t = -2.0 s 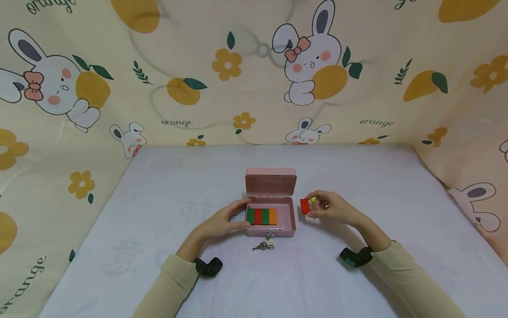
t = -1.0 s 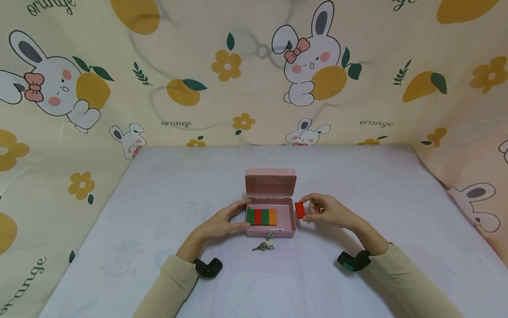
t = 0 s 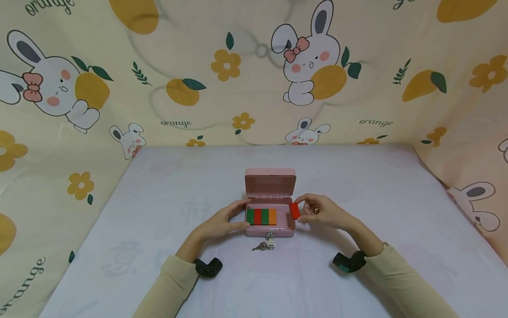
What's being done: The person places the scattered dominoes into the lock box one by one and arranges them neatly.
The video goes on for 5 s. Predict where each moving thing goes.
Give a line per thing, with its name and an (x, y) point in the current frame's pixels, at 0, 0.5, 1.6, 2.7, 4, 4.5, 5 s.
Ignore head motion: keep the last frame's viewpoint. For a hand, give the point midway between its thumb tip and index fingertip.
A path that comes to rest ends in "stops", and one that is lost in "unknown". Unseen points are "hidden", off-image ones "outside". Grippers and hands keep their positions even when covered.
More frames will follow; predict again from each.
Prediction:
red domino: (294, 211) (291, 212) (284, 215) (280, 216) stops
right hand: (303, 213) (300, 214) (292, 216) (287, 217) stops

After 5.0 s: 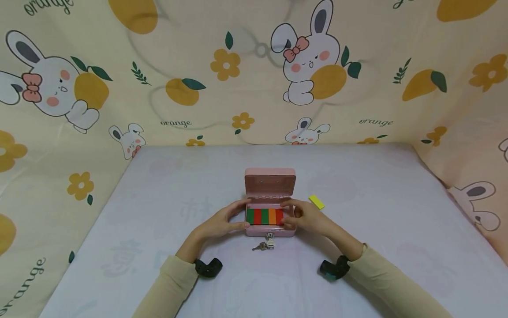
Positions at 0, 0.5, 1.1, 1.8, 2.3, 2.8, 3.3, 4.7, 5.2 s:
right hand: (288, 214) (295, 211) (305, 207) (316, 206) (319, 205) (322, 203) stops

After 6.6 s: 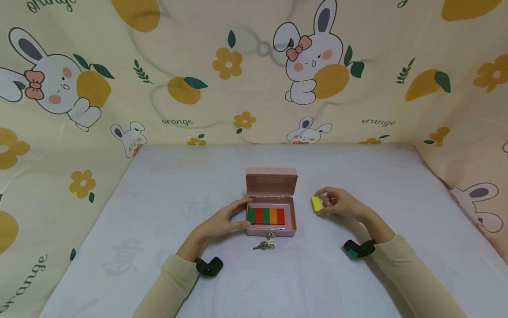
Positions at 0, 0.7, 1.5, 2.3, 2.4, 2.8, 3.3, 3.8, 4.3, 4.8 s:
yellow domino: (317, 204) (314, 206) (311, 205) (306, 208) (306, 209) (304, 210) (300, 212) (297, 214) (294, 213) (291, 213)
right hand: (323, 205) (320, 206) (318, 207) (313, 210) (312, 211) (310, 212) (306, 215) (304, 216) (302, 216) (299, 215)

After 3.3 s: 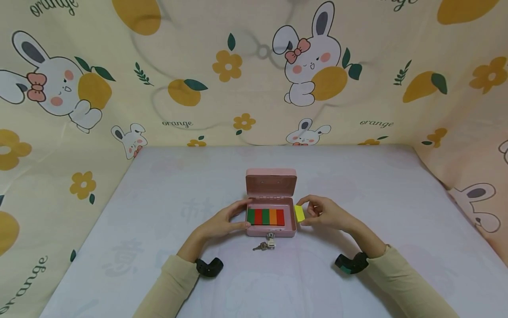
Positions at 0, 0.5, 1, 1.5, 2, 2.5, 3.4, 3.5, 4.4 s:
yellow domino: (299, 213) (296, 215) (294, 214) (291, 213) (289, 213) stops
right hand: (306, 215) (303, 217) (302, 216) (298, 216) (296, 215) (295, 214) (293, 217) stops

